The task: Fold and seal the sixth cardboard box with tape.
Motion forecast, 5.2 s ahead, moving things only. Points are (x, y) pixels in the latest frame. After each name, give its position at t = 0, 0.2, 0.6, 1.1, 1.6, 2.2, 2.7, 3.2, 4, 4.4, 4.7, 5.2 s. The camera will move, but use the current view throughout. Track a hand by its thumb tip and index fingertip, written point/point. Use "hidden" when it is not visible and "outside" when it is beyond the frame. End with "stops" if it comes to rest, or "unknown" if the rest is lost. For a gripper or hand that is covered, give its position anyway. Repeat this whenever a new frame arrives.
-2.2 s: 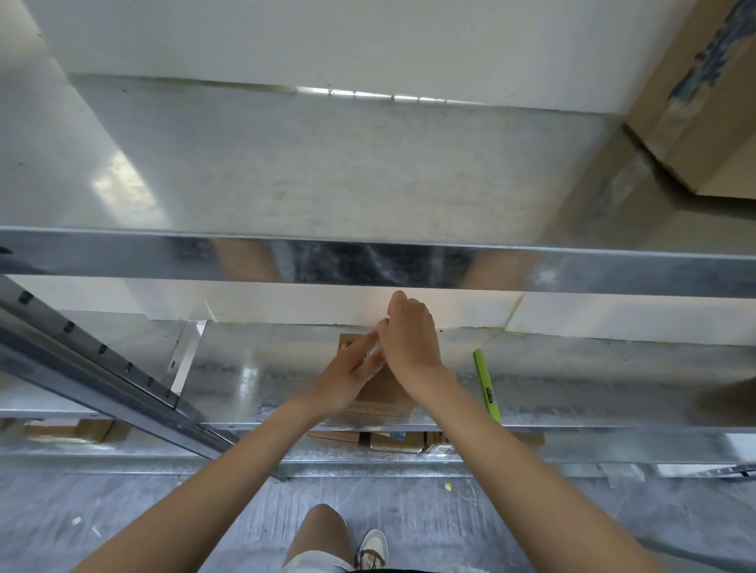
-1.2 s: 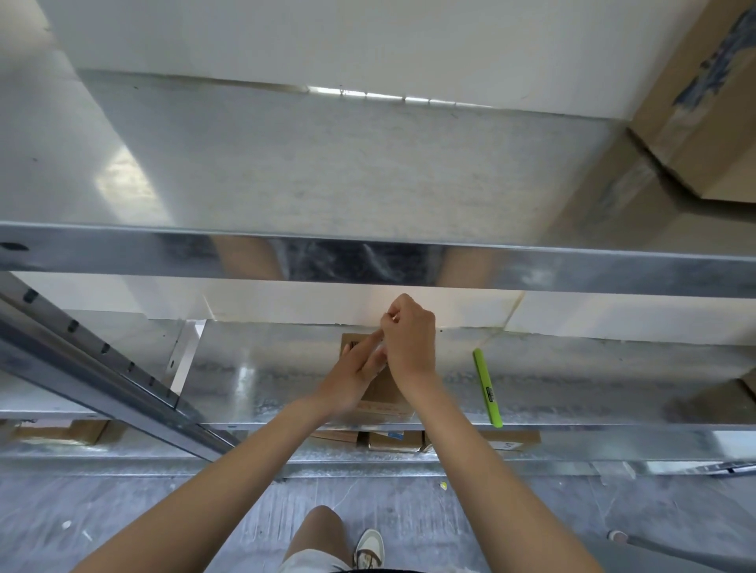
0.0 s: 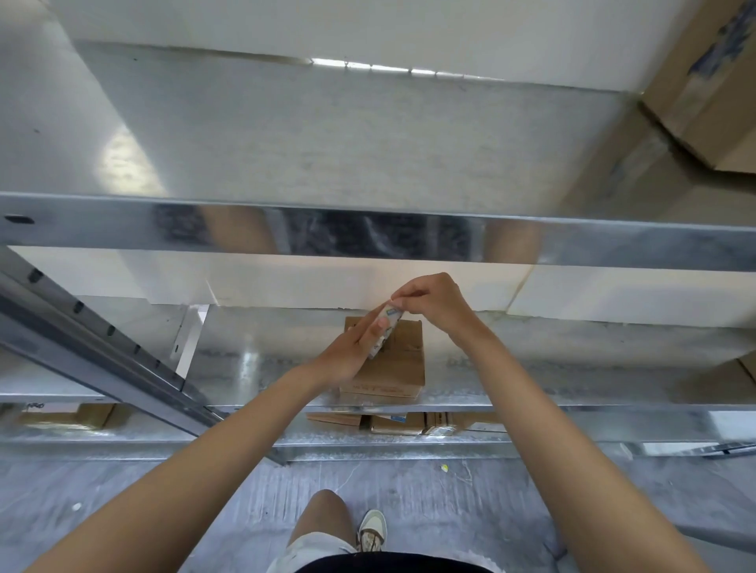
roll of clear tape: (384, 328) (384, 328) (384, 328) (385, 329) (394, 332) (363, 335) (366, 335) (370, 335) (366, 334) (371, 335) (364, 337) (318, 340)
left hand: (393, 310)/(403, 296) (392, 310)/(400, 298) (395, 310)/(403, 297) (393, 309)/(403, 306) (419, 352)/(392, 315) (338, 342)/(342, 319) (338, 343)/(352, 322) (339, 340)/(356, 321) (339, 338)/(349, 317) (342, 337)/(357, 319) (332, 334)/(353, 316) (277, 350)/(309, 320)
right hand: (393, 300)/(392, 297) (390, 297)/(390, 298) (397, 297)/(395, 303) (400, 297)/(398, 302) (420, 317)/(413, 320) (436, 343)/(431, 347) (433, 352)/(432, 351) (427, 355)/(425, 354) (420, 380)/(417, 389) (377, 392)/(414, 342) (378, 390)/(411, 349) (378, 390)/(411, 351)

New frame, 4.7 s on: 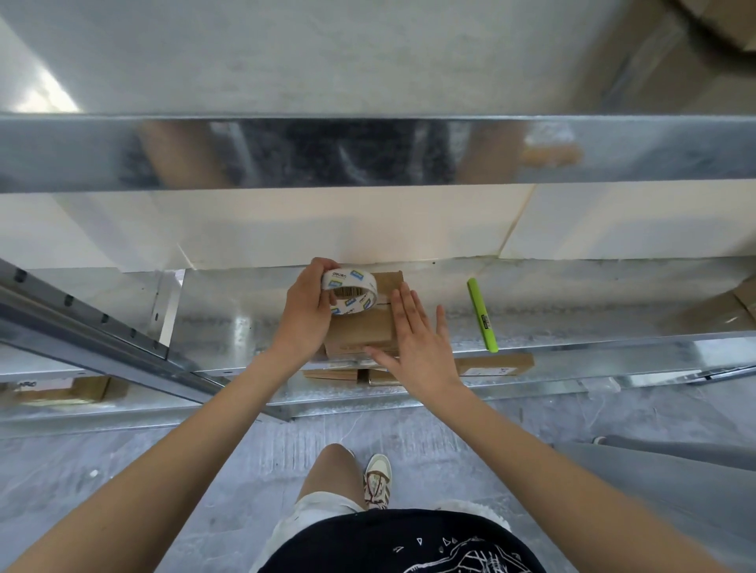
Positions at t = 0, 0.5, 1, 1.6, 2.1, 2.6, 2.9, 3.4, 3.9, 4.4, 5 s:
small cardboard box with shipping label: (365, 315) (360, 311) (360, 311) (367, 311) (369, 303) (360, 298) (379, 300) (393, 295) (394, 296) (420, 300) (415, 306)
roll of clear tape: (348, 291) (300, 297) (290, 315) (307, 319) (296, 309) (323, 269) (316, 276) (336, 288) (352, 304) (365, 297) (348, 301)
left hand: (315, 290)/(336, 270) (258, 310)/(289, 276) (242, 330)/(274, 301) (293, 326)/(300, 304) (295, 307)/(254, 288) (304, 269)/(317, 270) (295, 277)/(306, 276) (319, 290)/(329, 293) (330, 307)/(339, 309) (336, 290)/(343, 282) (324, 296)/(335, 282)
right hand: (367, 343)/(400, 300) (368, 343)/(400, 302) (368, 343)/(399, 302) (314, 355)/(327, 304) (336, 344)/(331, 262) (351, 332)/(365, 255) (367, 334)/(389, 258) (386, 329)/(395, 243) (381, 310)/(394, 240) (427, 310)/(456, 251) (441, 312)/(452, 275)

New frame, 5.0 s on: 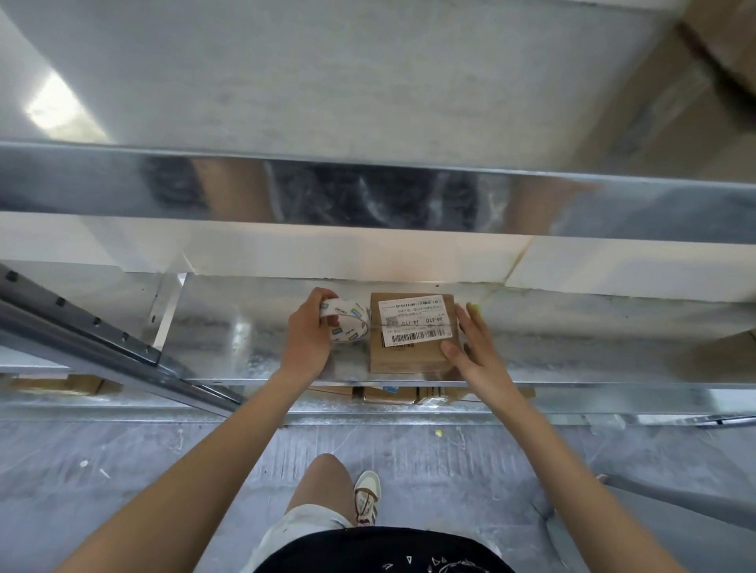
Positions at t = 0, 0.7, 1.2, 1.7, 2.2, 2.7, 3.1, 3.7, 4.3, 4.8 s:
small cardboard box with shipping label: (412, 332) (414, 327) (387, 324) (377, 313) (405, 313) (390, 290) (390, 296) stops
roll of clear tape: (345, 320) (342, 326) (326, 307) (306, 298) (339, 323) (373, 340) (376, 348) (376, 347) (375, 347) (372, 355)
green utility knife: (476, 314) (476, 314) (476, 314) (476, 314) (476, 314) (476, 323) (477, 327) (477, 330) (469, 342) (430, 328)
left hand: (321, 313)/(333, 300) (314, 330)/(330, 313) (320, 312)/(320, 308) (276, 299)/(293, 287) (319, 319)/(331, 277) (381, 307)/(383, 274) (395, 317)/(397, 267) (397, 323)/(393, 274) (398, 329)/(393, 274) (399, 330)/(395, 274)
right hand: (439, 340)/(454, 302) (354, 375)/(369, 316) (352, 357)/(366, 273) (355, 354)/(403, 274) (413, 346)/(409, 273) (419, 307)/(402, 262) (421, 304)/(402, 257) (475, 337)/(485, 340) (458, 341)/(450, 332) (432, 325)/(450, 353)

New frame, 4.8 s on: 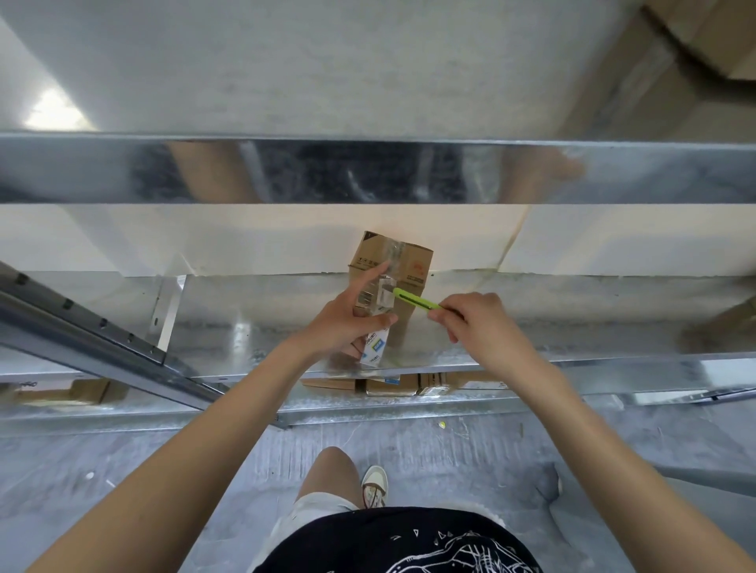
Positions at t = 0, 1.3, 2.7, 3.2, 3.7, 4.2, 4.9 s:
small cardboard box with shipping label: (389, 284) (394, 285) (381, 319) (380, 322) (359, 348) (335, 413) outside
roll of clear tape: (373, 340) (357, 350) (289, 311) stops
green utility knife: (428, 305) (458, 323) (478, 309) stops
left hand: (399, 316)/(391, 262) (394, 338)/(384, 253) (379, 307)/(369, 304) (372, 306)/(356, 294) (319, 303)/(337, 311) (303, 332)/(343, 343) (372, 476)/(391, 467)
right hand: (430, 309)/(448, 334) (481, 338)/(473, 328) (395, 292)/(410, 249) (354, 365)/(378, 302) (349, 373)/(374, 312) (404, 354)/(375, 357) (458, 465)/(438, 476)

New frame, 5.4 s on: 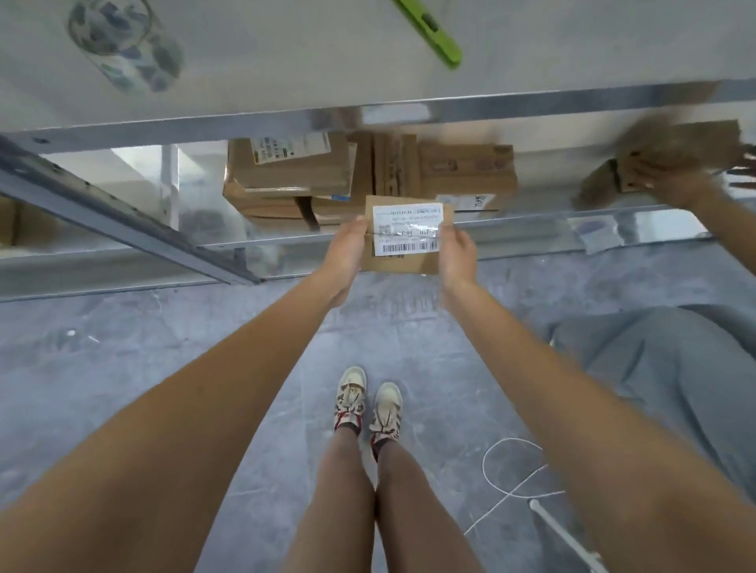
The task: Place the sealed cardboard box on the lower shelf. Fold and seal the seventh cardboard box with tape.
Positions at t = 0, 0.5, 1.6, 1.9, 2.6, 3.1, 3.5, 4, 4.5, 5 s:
small cardboard box with shipping label: (406, 234) (406, 165) (386, 166) stops
left hand: (365, 217)/(382, 224) (375, 135)/(385, 153) (373, 178)/(357, 177) (375, 107)/(368, 131) unknown
right hand: (442, 226)/(432, 231) (434, 138)/(422, 157) (443, 146)/(441, 154) (453, 112)/(452, 127) unknown

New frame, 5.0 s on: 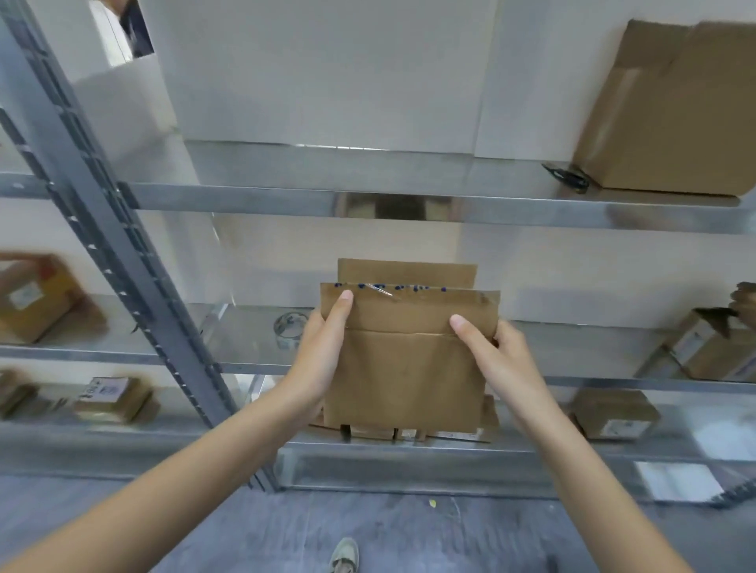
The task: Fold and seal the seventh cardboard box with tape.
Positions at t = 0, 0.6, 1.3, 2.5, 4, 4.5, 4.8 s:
roll of clear tape: (292, 327) (292, 327) (292, 327) (354, 268) (383, 291) (386, 298) (386, 296)
larger plain cardboard box with flaps: (406, 352) (358, 285) (358, 298) (359, 304) stops
left hand: (346, 287)/(343, 298) (329, 261)/(335, 260) (332, 290)/(321, 271) (340, 243)/(344, 251) (379, 274)/(388, 278) (381, 280)/(393, 282) (382, 282)/(393, 282)
right hand: (452, 317)/(452, 318) (376, 274)/(396, 277) (386, 294)/(410, 258) (389, 296)/(379, 290) (394, 274)/(398, 274) stops

